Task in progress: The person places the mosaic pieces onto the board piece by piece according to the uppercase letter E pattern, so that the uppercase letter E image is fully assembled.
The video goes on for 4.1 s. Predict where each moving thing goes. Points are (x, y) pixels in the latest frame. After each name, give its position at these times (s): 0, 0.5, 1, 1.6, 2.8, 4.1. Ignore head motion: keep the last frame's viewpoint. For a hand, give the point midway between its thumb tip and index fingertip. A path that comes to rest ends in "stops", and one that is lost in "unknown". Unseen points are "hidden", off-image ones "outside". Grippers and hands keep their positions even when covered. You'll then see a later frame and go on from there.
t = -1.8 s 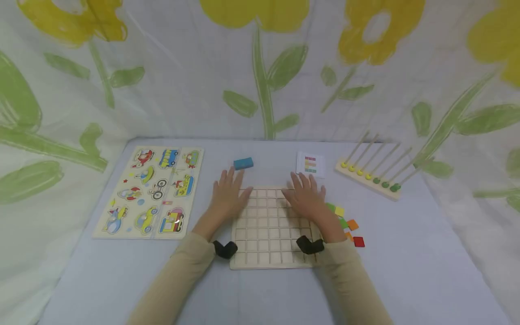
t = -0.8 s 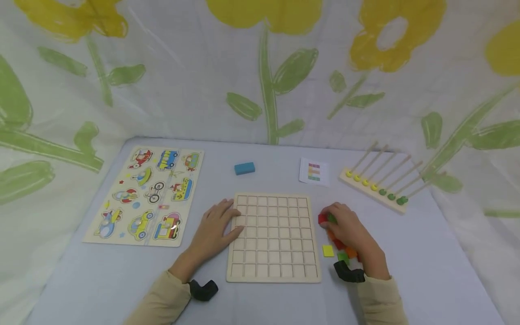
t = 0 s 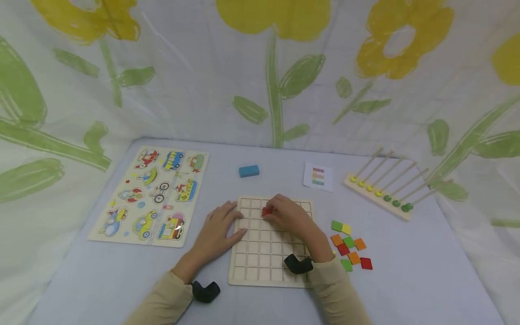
green square tile: (336, 226) (336, 226) (336, 226) hidden (330, 220) (276, 214)
right hand: (263, 215) (261, 215) (261, 216) (325, 216) (327, 222) (274, 217)

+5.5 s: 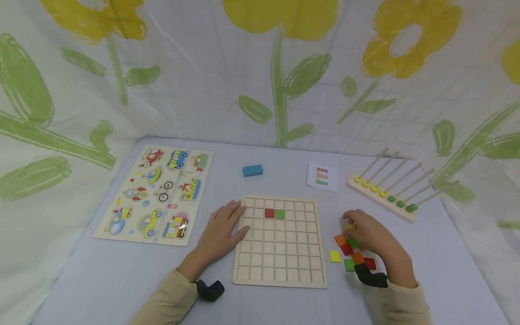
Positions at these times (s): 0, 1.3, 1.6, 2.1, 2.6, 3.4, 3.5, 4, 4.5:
yellow square tile: (349, 227) (326, 218) (306, 217) (292, 215) stops
right hand: (339, 226) (323, 220) (303, 219) (291, 217) (288, 217) (297, 216) (308, 217) (351, 243) (354, 241)

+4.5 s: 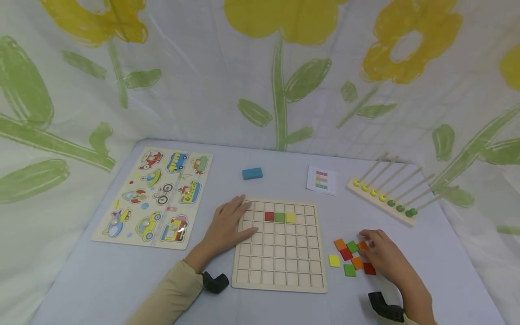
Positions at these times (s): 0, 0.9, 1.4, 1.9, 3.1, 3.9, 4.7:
orange square tile: (363, 246) (321, 225) (277, 226) (269, 227) stops
orange square tile: (340, 245) (340, 245) (340, 245) (340, 245) hidden (339, 244) (319, 233)
right hand: (355, 245) (319, 230) (276, 229) (267, 230) (323, 232) (335, 246) (316, 237)

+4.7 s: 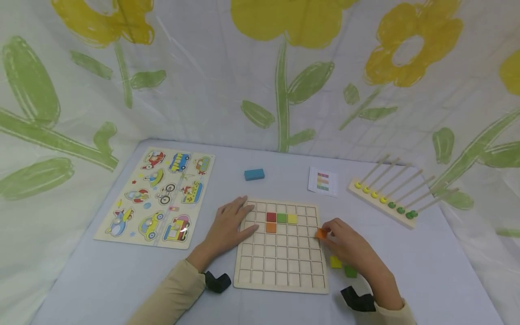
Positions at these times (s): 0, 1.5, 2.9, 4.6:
orange square tile: (321, 234) (270, 238) stops
red square tile: (348, 255) (348, 255) (349, 253) (302, 236)
right hand: (318, 237) (268, 242) (343, 253) (299, 240)

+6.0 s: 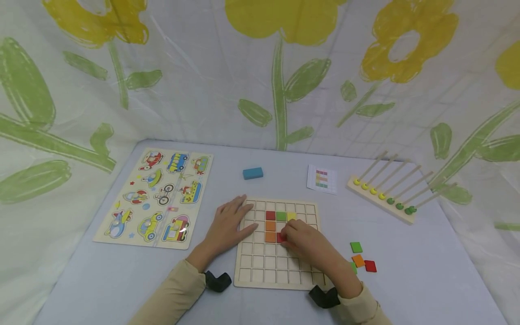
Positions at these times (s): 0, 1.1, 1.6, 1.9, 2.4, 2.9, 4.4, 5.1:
green square tile: (356, 247) (355, 246) (355, 243) (353, 243) (318, 234) (293, 239) stops
red square tile: (371, 266) (371, 266) (371, 266) (371, 266) (371, 266) (371, 266) (370, 266) (358, 257)
right hand: (278, 242) (357, 246) (349, 245) (347, 244) (315, 237) (291, 244) (359, 266) (355, 261)

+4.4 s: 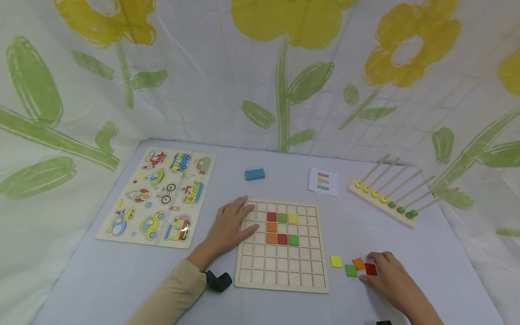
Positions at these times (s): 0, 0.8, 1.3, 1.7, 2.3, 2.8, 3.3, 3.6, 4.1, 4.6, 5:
red square tile: (371, 269) (359, 260) (347, 247) (296, 244) (273, 252) stops
orange square tile: (358, 264) (358, 264) (358, 264) (358, 264) (358, 264) (358, 264) (358, 264) (358, 264) (348, 260) (349, 259) (345, 254)
right hand: (360, 269) (355, 264) (344, 252) (295, 251) (270, 256) (268, 255) (298, 250) (336, 257) (345, 261) (347, 264) (342, 257)

